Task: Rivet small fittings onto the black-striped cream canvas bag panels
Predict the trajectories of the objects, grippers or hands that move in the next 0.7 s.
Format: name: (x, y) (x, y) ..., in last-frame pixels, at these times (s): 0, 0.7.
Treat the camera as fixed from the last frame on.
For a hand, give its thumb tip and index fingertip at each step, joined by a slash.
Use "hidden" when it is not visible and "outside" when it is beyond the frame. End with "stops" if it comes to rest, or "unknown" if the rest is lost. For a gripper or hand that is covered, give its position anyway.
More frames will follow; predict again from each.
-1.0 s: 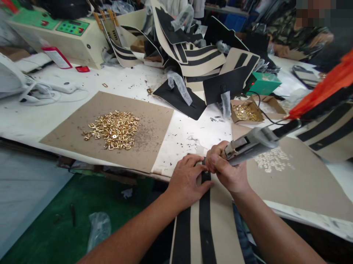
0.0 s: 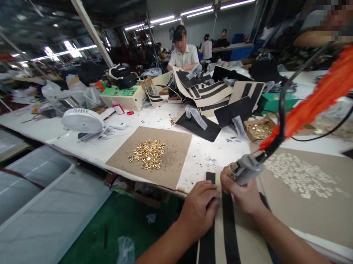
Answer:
grey hanging electric screwdriver: (244, 170) (288, 171)
black-striped cream canvas panel: (229, 231) (248, 243)
left hand: (215, 202)/(223, 196) outside
right hand: (220, 177)/(227, 180) (267, 171)/(249, 172)

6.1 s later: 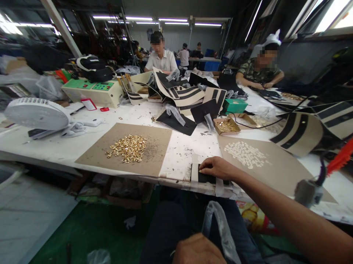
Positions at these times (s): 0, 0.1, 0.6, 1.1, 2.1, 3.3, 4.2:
black-striped cream canvas panel: hidden hidden (216, 238) (210, 221) (210, 213) (209, 206) (207, 204)
left hand: outside outside (202, 220)/(201, 221) (203, 193)/(200, 192) (200, 168)/(199, 165) (199, 166)/(198, 163) (203, 172)/(204, 162)
right hand: (203, 171)/(200, 172) (203, 171)/(200, 171) (210, 167)/(206, 164) (220, 194)/(207, 189) (206, 167)/(208, 171) (205, 166)/(206, 169) (204, 164)/(206, 166)

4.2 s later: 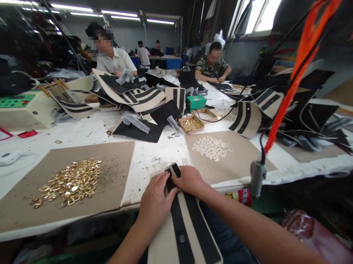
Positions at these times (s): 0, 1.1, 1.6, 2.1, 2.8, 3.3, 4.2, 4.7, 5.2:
grey hanging electric screwdriver: (257, 178) (257, 178) (257, 178) (257, 178) (257, 178) (256, 178) (176, 153) (172, 156) (163, 169)
small metal backing plate: hidden hidden (215, 163) (168, 183) stops
left hand: (172, 187)/(171, 175) (173, 187)/(170, 180) (174, 190)/(170, 182) (174, 191)/(170, 183) (174, 191)/(171, 183) (173, 190)/(170, 182) (176, 191)/(171, 182) (176, 190)/(171, 178) unknown
right hand: (173, 176)/(177, 176) (217, 164)/(214, 163) (217, 163)/(217, 166) (170, 183)/(168, 187) (222, 182)/(224, 174) (252, 188)/(252, 185) (159, 163)/(168, 165) (156, 170)/(163, 172) (152, 182)/(156, 180)

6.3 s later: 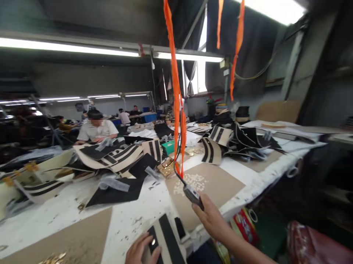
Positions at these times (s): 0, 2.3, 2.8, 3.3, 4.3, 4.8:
grey hanging electric screwdriver: (195, 199) hidden (222, 215) stops
black-striped cream canvas panel with loose thread: (143, 167) (143, 169) (127, 204) outside outside outside
small gold fitting: hidden hidden hidden hidden (111, 255) (157, 248)
right hand: (196, 205)/(193, 195) (150, 180)/(152, 176) (140, 219)/(145, 223) outside (111, 258)/(114, 260) (158, 249)/(163, 249)

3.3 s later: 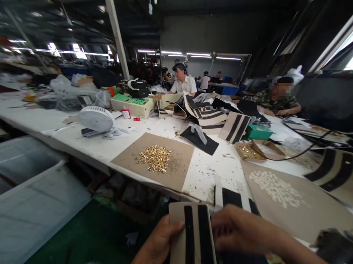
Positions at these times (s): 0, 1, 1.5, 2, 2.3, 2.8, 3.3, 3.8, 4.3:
black-striped cream canvas panel with loose thread: (191, 238) (199, 248) (215, 260) (218, 258) (217, 258) (220, 260) outside outside (245, 227)
small gold fitting: hidden (195, 166) (226, 191) hidden hidden hidden (232, 192) (232, 192) hidden
left hand: (185, 223)/(191, 219) (191, 233)/(194, 233) (202, 235)/(202, 234) (203, 236)/(203, 234) (201, 235)/(201, 234) (202, 235)/(201, 233) (215, 226)/(212, 221) (237, 218)/(229, 210) (228, 189)/(227, 188)
right hand: (214, 239)/(214, 237) (197, 168)/(197, 171) (229, 193)/(232, 196) (229, 194)/(226, 194) (229, 195)/(224, 194) (229, 194)/(226, 194) (243, 214)/(236, 206) (239, 216)/(236, 218) (234, 190)/(234, 195)

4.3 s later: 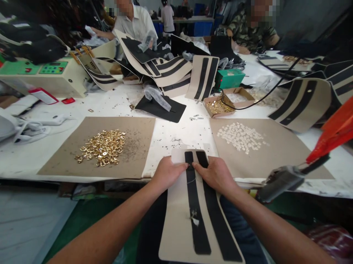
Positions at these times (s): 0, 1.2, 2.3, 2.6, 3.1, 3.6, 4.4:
black-striped cream canvas panel with loose thread: (197, 209) (196, 201) (194, 197) (196, 197) (200, 204) (198, 202) (198, 197)
small metal backing plate: hidden hidden hidden (240, 154) (188, 164) stops
left hand: (188, 165)/(188, 162) (191, 170)/(193, 156) (191, 170)/(190, 161) (192, 173)/(190, 163) stops
right hand: (195, 162)/(196, 166) (193, 161)/(196, 160) (245, 154)/(244, 154) (247, 154)/(248, 157) (190, 165)/(192, 170) (192, 164)/(193, 168) (208, 165)/(206, 165)

